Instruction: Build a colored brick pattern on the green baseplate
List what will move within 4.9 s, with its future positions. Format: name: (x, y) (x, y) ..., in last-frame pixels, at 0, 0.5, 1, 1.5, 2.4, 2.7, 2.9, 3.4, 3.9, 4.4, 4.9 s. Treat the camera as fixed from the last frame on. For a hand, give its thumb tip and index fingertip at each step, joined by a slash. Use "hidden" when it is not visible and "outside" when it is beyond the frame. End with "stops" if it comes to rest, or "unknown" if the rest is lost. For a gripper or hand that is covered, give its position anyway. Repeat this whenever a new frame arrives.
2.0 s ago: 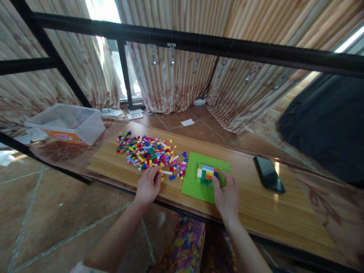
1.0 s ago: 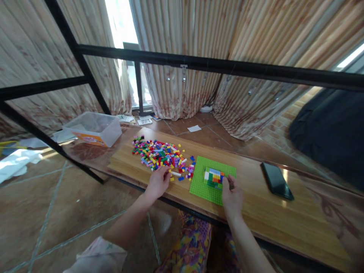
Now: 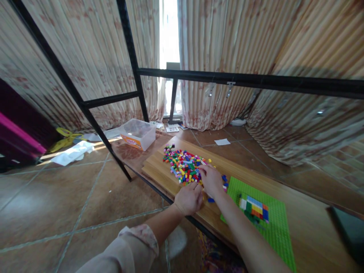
green brick: hidden hidden (229, 218) (217, 206) (206, 203) stops
blue brick: (211, 200) (211, 200) (211, 200) (211, 200) (210, 197) (211, 198) (227, 214) (250, 215) (252, 214) stops
right hand: (201, 170)/(197, 169) (194, 166)/(192, 163) (235, 222)/(231, 216) (220, 212)/(217, 206) (211, 198)/(205, 196) (214, 201)/(208, 198) (231, 218)/(225, 214) (257, 219)/(253, 218) (258, 217)/(253, 216) (259, 214)/(256, 215) (265, 219)/(258, 219)

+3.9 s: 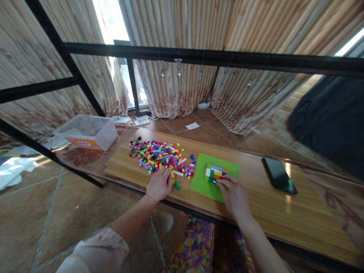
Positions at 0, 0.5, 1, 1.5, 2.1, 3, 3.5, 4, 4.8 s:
right hand: (218, 182)/(215, 183) (219, 179)/(218, 182) (222, 183)/(219, 184) (211, 203)/(207, 201) (192, 180)/(190, 178) (216, 178)/(216, 179) (215, 178)/(215, 179) (216, 177)/(214, 178) (220, 174)/(220, 175)

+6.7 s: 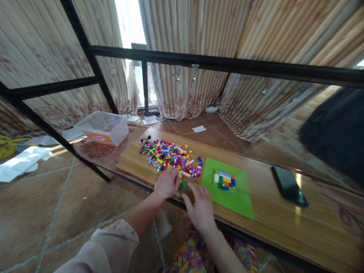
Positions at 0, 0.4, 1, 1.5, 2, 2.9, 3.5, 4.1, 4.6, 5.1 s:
green brick: (184, 185) (185, 186) (210, 192) (214, 188) (216, 183) stops
left hand: (178, 176)/(178, 178) (178, 175)/(178, 177) (178, 175)/(178, 178) (178, 175)/(178, 178) (178, 175)/(178, 178) (178, 175)/(178, 178) (178, 174)/(178, 177) (177, 172)/(178, 174) (175, 173)/(175, 174) (190, 183)/(191, 178)
right hand: (187, 194)/(189, 184) (187, 189)/(183, 183) (211, 194)/(209, 190) (217, 191)/(213, 187) (219, 185)/(217, 182) (221, 179)/(234, 175) (220, 179)/(231, 174) (265, 252)/(262, 239) outside/(254, 269) outside

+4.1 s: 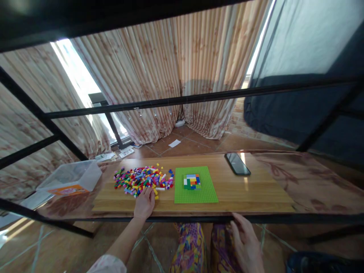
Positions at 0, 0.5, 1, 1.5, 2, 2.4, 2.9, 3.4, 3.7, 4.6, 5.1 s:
left hand: (152, 192)/(154, 194) (150, 194)/(152, 194) (162, 197)/(163, 193) (198, 171)/(195, 167) (199, 173)/(196, 169) (198, 173)/(195, 169) (197, 175)/(196, 170) (196, 178)/(196, 171) (197, 178)/(195, 171) (152, 187)/(157, 188) (154, 194)/(158, 192)
right hand: (232, 226)/(231, 217) (244, 252)/(239, 248) (282, 257)/(274, 249) (229, 193)/(223, 193) (210, 175)/(206, 176) (204, 176)/(199, 177) (201, 178)/(198, 179) (198, 177)/(195, 176) (197, 175)/(195, 174) (191, 180)/(193, 175) (191, 183)/(194, 177)

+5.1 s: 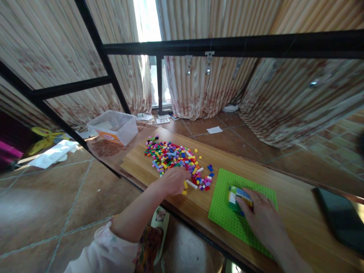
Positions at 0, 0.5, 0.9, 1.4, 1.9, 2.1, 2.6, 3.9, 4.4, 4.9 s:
small purple brick: hidden hidden hidden (237, 186) (247, 187) (247, 187) (243, 190) (252, 189) stops
left hand: (183, 184)/(187, 183) (200, 182)/(205, 180) (203, 183)/(206, 183) (230, 187)/(233, 187) (244, 188)/(244, 187) (249, 188)/(245, 188) (239, 188)/(241, 191) (213, 173)/(217, 176) (194, 169)/(198, 171) (209, 180)/(211, 179)
right hand: (238, 198)/(242, 190) (237, 196)/(241, 190) (237, 196)/(240, 189) (239, 192)/(238, 183) (246, 189)/(245, 184) (244, 192)/(245, 184) (239, 196)/(238, 187) (253, 190)/(250, 183) (252, 190)/(249, 185) (250, 191)/(248, 185)

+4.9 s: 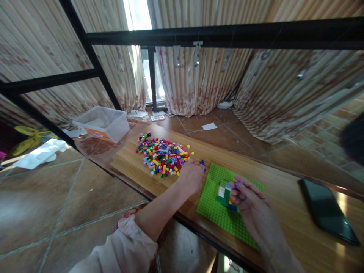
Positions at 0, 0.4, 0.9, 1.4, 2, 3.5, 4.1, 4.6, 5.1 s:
small purple brick: (239, 185) (240, 187) (233, 194) hidden hidden hidden (244, 202) (241, 202) (238, 199)
magenta brick: hidden (207, 171) (226, 181) (234, 191) (232, 193) (233, 195) (242, 187) (236, 190) hidden
left hand: (200, 175)/(202, 175) (207, 173)/(209, 171) (228, 185)/(227, 181) (231, 182)/(231, 183) (228, 177)/(227, 189) (231, 179)/(230, 189) (205, 164)/(202, 172) (181, 160)/(178, 163) (177, 158)/(175, 161)
right hand: (238, 185)/(237, 179) (241, 184)/(237, 180) (231, 184)/(227, 187) (234, 184)/(230, 188) (234, 181)/(227, 195) (234, 184)/(230, 198) (242, 182)/(239, 190) (237, 181)/(232, 186) (232, 187)/(231, 181)

